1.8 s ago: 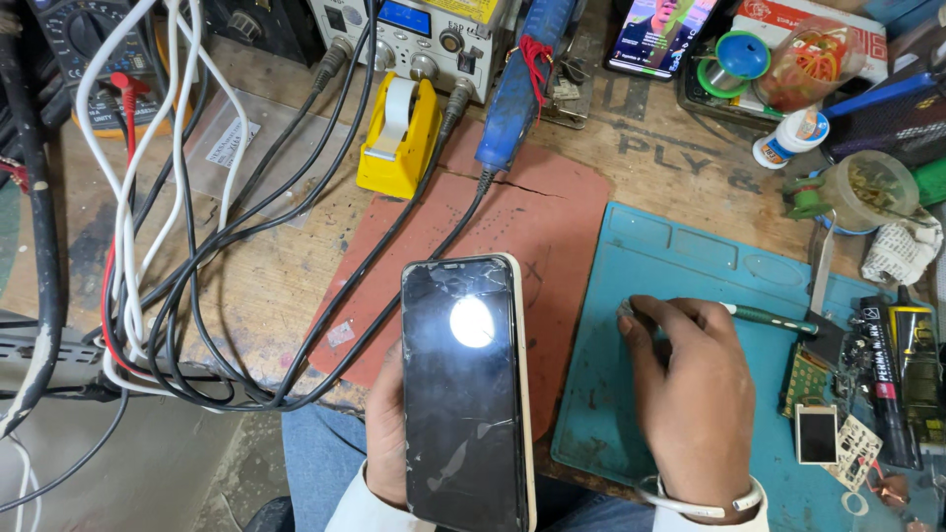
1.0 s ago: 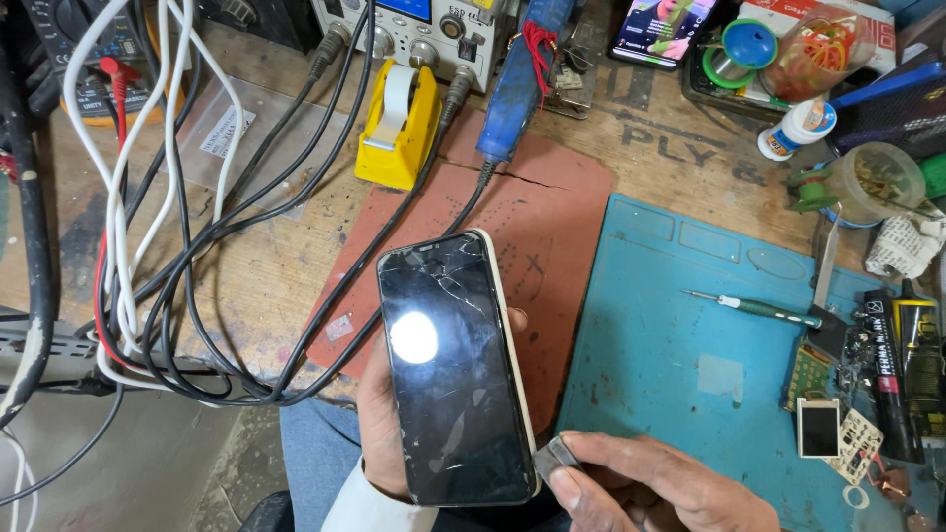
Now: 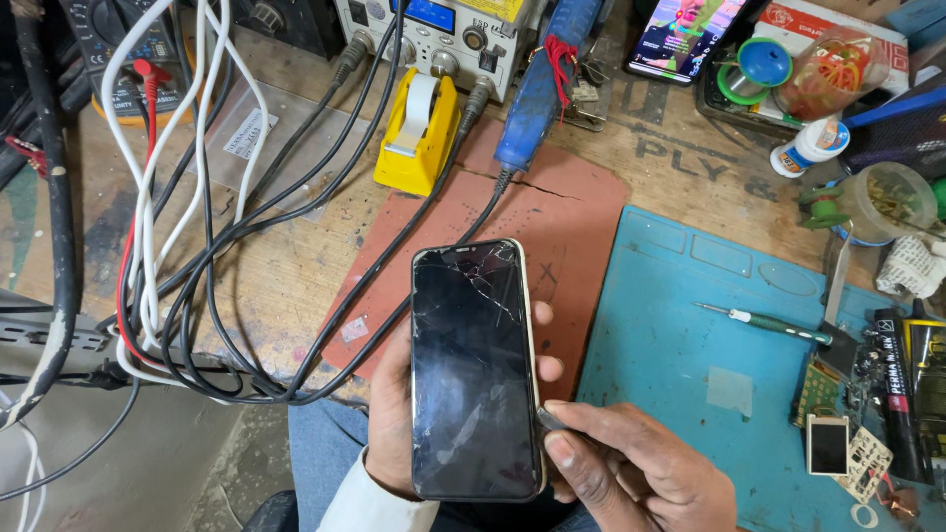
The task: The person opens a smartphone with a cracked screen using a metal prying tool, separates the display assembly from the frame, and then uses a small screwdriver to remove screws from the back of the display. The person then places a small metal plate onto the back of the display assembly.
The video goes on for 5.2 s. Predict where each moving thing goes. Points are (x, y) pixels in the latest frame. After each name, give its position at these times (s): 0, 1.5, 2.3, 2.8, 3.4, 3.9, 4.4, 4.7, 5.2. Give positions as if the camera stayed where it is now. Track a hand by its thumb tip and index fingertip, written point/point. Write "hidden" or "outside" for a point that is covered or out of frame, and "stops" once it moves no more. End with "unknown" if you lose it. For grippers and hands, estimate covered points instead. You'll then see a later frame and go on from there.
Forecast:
white phone frame: (531, 366) (531, 378) (500, 368) (506, 377) (528, 351) (523, 345) (538, 322) (543, 311) (553, 313)
cracked display assembly: (473, 371) (458, 398) (492, 368) (573, 350) (574, 310) (581, 309) (565, 309) (566, 306) (575, 303)
flat metal prying blade: (550, 420) (534, 418) (651, 291) stops
left hand: (417, 310)/(511, 284) (416, 328)/(501, 317) (434, 325)/(510, 296) (456, 322)/(515, 296) (469, 347)/(405, 264) (524, 370)/(510, 332) (551, 369)/(546, 327) (554, 362)/(548, 321) (559, 353)/(545, 305)
right hand: (554, 441)/(553, 406) (551, 431)/(557, 404) (504, 473)/(597, 358) (585, 406)/(596, 346) (607, 358)/(616, 322) (602, 353)/(612, 322) stops

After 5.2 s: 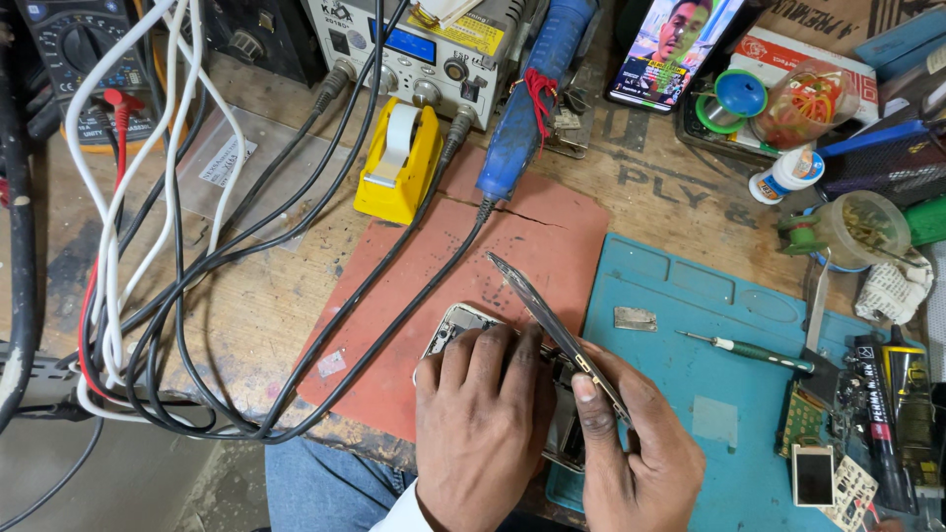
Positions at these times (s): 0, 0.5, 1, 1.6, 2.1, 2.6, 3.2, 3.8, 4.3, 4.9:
white phone frame: (514, 355) (514, 355) (514, 355) (514, 355) (516, 386) (544, 325) (572, 299) stops
cracked display assembly: (559, 332) (557, 339) (598, 339) (710, 389) (680, 395) (657, 401) (497, 389) stops
left hand: (543, 384)/(528, 335) (541, 391)/(535, 353) (537, 380)/(528, 330) (444, 401)/(436, 381) (559, 488)/(530, 480) (567, 457)/(556, 386) (428, 428)/(439, 396) (424, 452)/(440, 405) stops
right hand: (579, 383)/(592, 349) (579, 385)/(589, 351) (614, 389)/(634, 358) (728, 421)/(740, 397) (710, 443)/(722, 407) (691, 449)/(702, 409) (532, 416)/(559, 363) (628, 194)/(662, 174) (656, 128)/(697, 120) (658, 148)/(697, 137)

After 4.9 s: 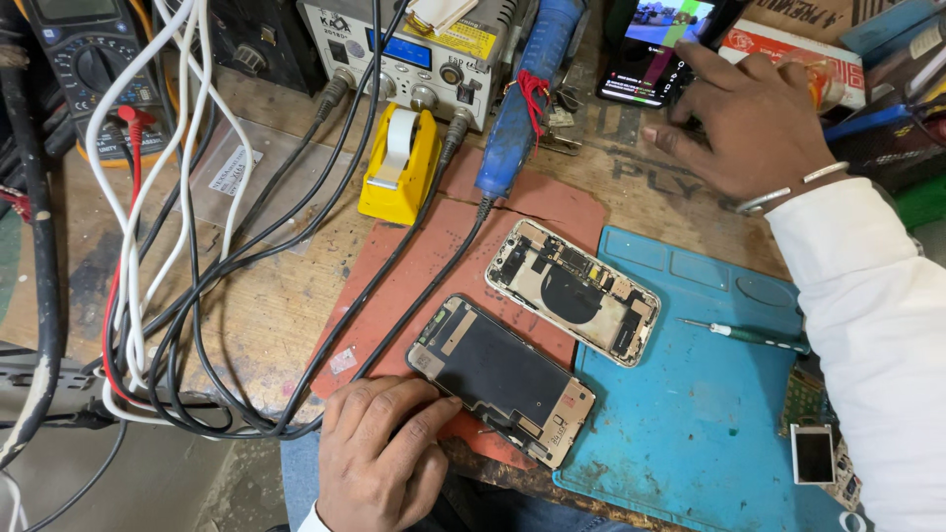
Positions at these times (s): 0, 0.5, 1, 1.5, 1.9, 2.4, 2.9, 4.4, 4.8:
left hand: (434, 448)/(446, 399) (459, 436)/(461, 400) (485, 436)/(477, 405) (486, 436)/(474, 402) (474, 440)/(458, 391) (475, 439)/(454, 395) (476, 438)/(458, 397) (476, 437)/(446, 412) (480, 438)/(448, 415)
right hand: (651, 141)/(689, 129) (662, 319)/(661, 261) (524, 458)/(539, 413) (524, 444)/(531, 426) (529, 439)/(537, 422) (615, 450)/(667, 392) (551, 474)/(637, 378) (548, 489)/(624, 420) (557, 471)/(619, 391)

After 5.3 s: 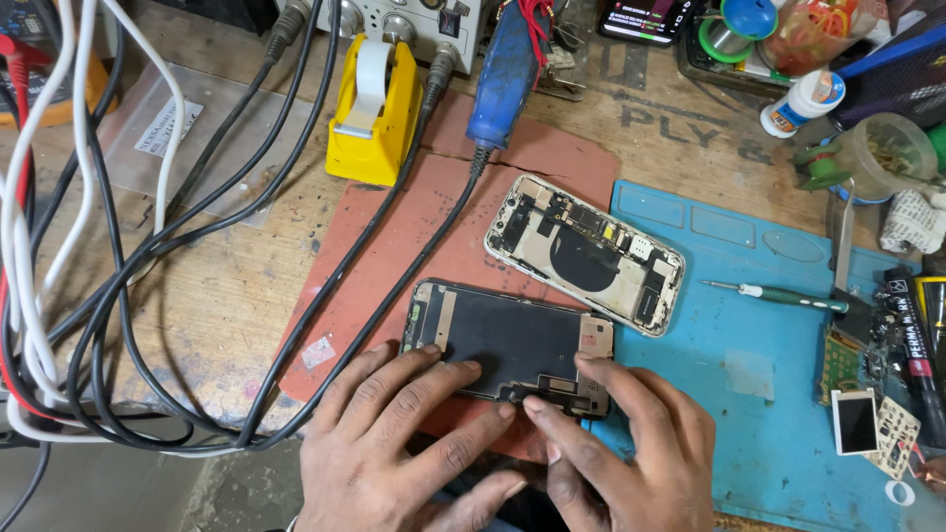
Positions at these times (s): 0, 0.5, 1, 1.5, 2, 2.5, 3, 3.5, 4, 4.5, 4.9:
white phone frame: (584, 254) (584, 254) (584, 254) (584, 254) (584, 254) (584, 254) (585, 256) (705, 191) (531, 217) stops
cracked display assembly: (508, 347) (505, 348) (500, 348) (484, 350) stops
left hand: (514, 473)/(495, 410) (521, 486)/(486, 411) (512, 477)/(478, 409) (503, 471)/(469, 412) (498, 466)/(467, 407) (503, 471)/(471, 411) (508, 478)/(474, 408) (508, 483)/(477, 408) (512, 487)/(485, 414) stops
right hand: (561, 452)/(543, 412) (578, 432)/(640, 347) (570, 435)/(635, 367) (564, 443)/(594, 399) (585, 472)/(598, 445) outside/(597, 439) (613, 338)/(662, 216) (706, 287)/(869, 182) (604, 276)/(640, 225) (662, 284)/(667, 238) (623, 85)/(617, 62)

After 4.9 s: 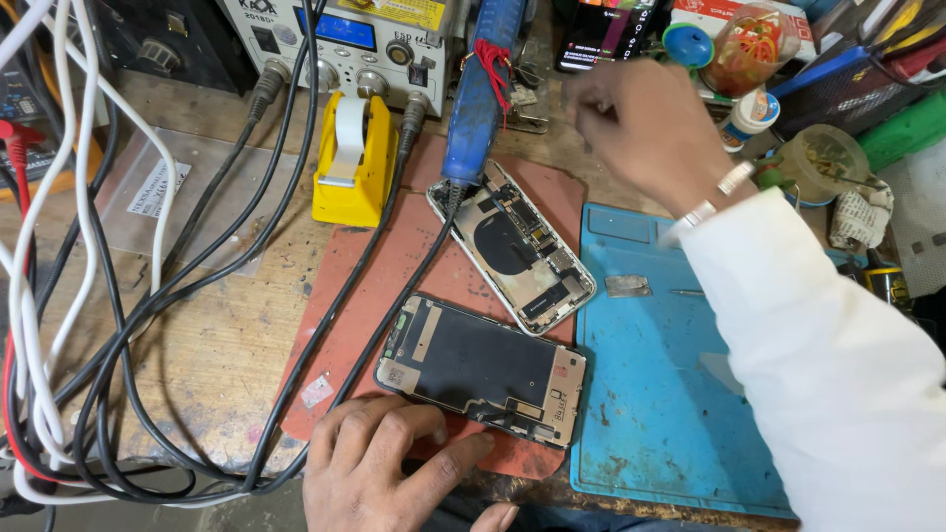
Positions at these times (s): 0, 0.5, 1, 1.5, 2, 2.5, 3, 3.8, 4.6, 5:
thin metal screwdriver bit: hidden hidden (610, 88) (676, 417) (596, 415) (609, 395) (608, 395) (611, 399) (557, 419) (557, 422)
right hand: (583, 117)/(575, 96) (539, 61)/(552, 49) (629, 98)/(626, 73) (657, 408)/(658, 376) (604, 430)/(610, 398) (608, 411)/(618, 381) (609, 412)/(616, 387) (624, 419)/(636, 385) (577, 430)/(573, 412) (575, 431)/(571, 414)

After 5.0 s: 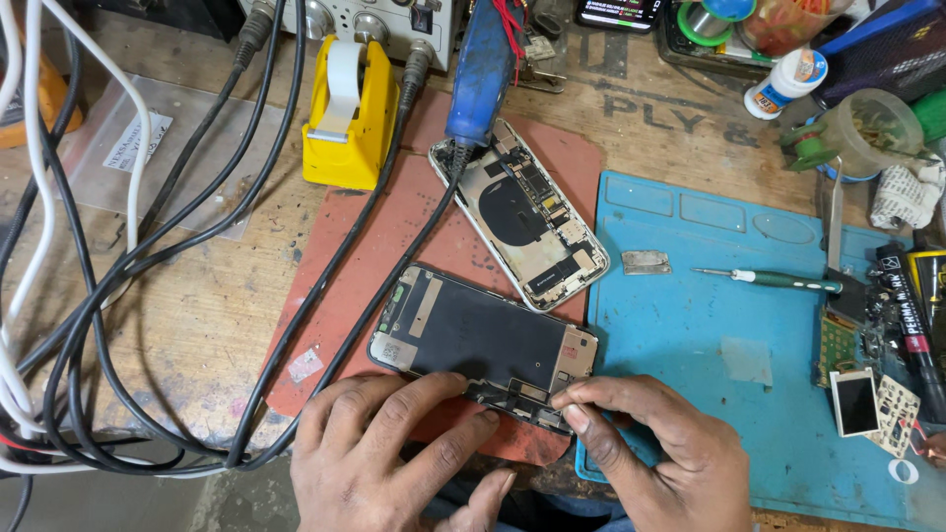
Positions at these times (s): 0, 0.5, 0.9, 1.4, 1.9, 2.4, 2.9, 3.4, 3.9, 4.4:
cracked display assembly: (482, 347) (482, 347) (482, 347) (482, 347) (484, 347) (488, 369) (487, 368) (486, 347) stops
thin metal screwdriver bit: (562, 405) (562, 401) (575, 416) (574, 410) (582, 388) (583, 431) (578, 433) (567, 434) (561, 420) (556, 437)
left hand: (505, 469)/(483, 420) (504, 471)/(480, 421) (502, 472)/(479, 423) (500, 469)/(477, 423) (500, 469)/(481, 420) (522, 488)/(444, 433) (515, 487)/(436, 400) (481, 469)/(434, 368) (559, 459)/(434, 340) (547, 452)/(432, 343)
right hand: (581, 415)/(577, 397) (582, 419)/(579, 396) (603, 425)/(605, 402) (602, 426)/(608, 405) (598, 397)/(603, 381) (603, 433)/(610, 413) (595, 439)/(600, 417) (593, 449)/(598, 420) (584, 440)/(590, 417) (576, 449)/(587, 428)

